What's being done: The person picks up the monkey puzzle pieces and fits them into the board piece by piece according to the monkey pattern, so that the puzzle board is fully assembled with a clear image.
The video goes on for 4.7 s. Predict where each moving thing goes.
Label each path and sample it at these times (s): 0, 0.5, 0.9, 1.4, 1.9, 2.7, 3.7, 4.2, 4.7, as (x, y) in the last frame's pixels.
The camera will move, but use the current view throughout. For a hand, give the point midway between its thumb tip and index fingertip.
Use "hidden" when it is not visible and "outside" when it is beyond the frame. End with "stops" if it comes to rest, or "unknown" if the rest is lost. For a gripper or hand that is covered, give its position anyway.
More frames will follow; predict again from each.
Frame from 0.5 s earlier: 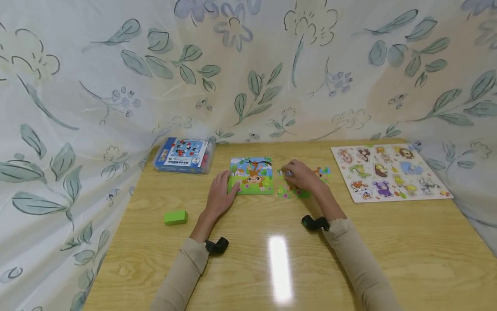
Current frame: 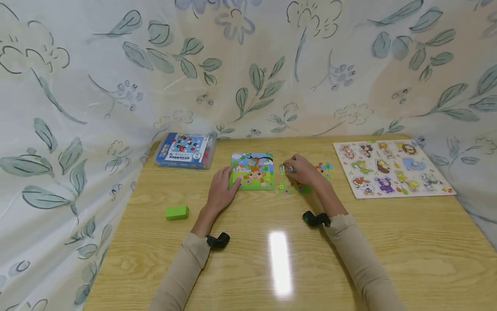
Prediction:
jigsaw piece with white house and greenery: (284, 169) (285, 169) (284, 170) (284, 171) (284, 170) (284, 170) (273, 168) (247, 170) (239, 170)
right hand: (286, 170) (286, 170) (286, 169) (286, 170) (286, 168) (286, 169) (272, 168) (248, 171) (242, 172)

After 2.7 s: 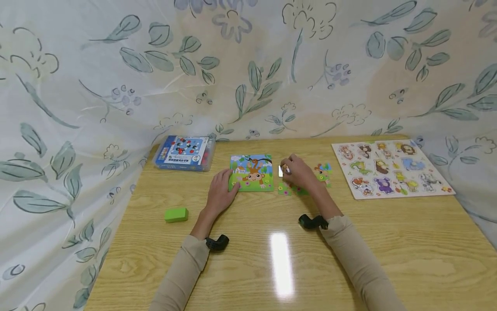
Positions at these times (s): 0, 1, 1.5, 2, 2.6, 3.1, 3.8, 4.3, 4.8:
jigsaw piece with white house and greenery: (283, 171) (271, 169) (245, 171) (237, 172) stops
right hand: (284, 170) (271, 169) (247, 172) (241, 174) stops

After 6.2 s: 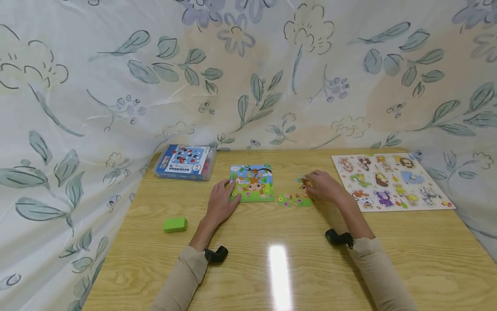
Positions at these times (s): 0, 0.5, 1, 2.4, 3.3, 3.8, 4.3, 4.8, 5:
jigsaw piece with monkey face: (302, 183) (302, 183) (303, 183) (301, 184) (278, 184) (253, 177) (246, 174) stops
right hand: (308, 185) (307, 188) (307, 190) (308, 187) (279, 186) (256, 177) (251, 174) stops

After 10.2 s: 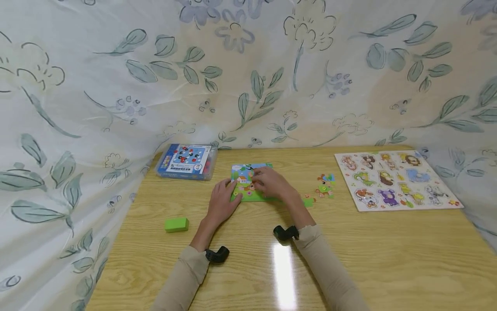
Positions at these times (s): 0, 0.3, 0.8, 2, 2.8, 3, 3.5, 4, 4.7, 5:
jigsaw piece with monkey ear and blue patch: (326, 178) (326, 178) (325, 179) (324, 179) (325, 179) (325, 179) (325, 177) (325, 176) (310, 175) (294, 173)
right hand: (257, 181) (299, 169) (322, 181) (320, 182) (322, 181) (322, 180) (323, 175) (324, 175) (308, 178) (291, 178)

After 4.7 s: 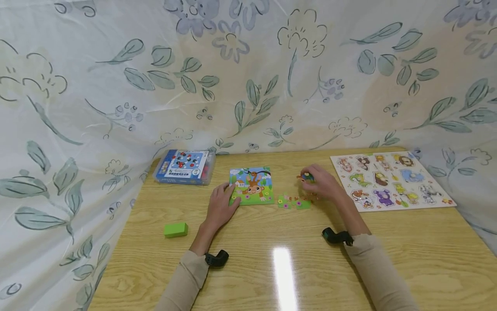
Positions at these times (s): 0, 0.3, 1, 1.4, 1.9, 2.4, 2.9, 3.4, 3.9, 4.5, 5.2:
jigsaw piece with monkey ear and blue patch: (306, 177) (290, 175) (264, 179) (264, 182) stops
right hand: (304, 180) (287, 180) (261, 182) (259, 187) (258, 188) (258, 190) (258, 191) (257, 190) (259, 187) (284, 200) (286, 204)

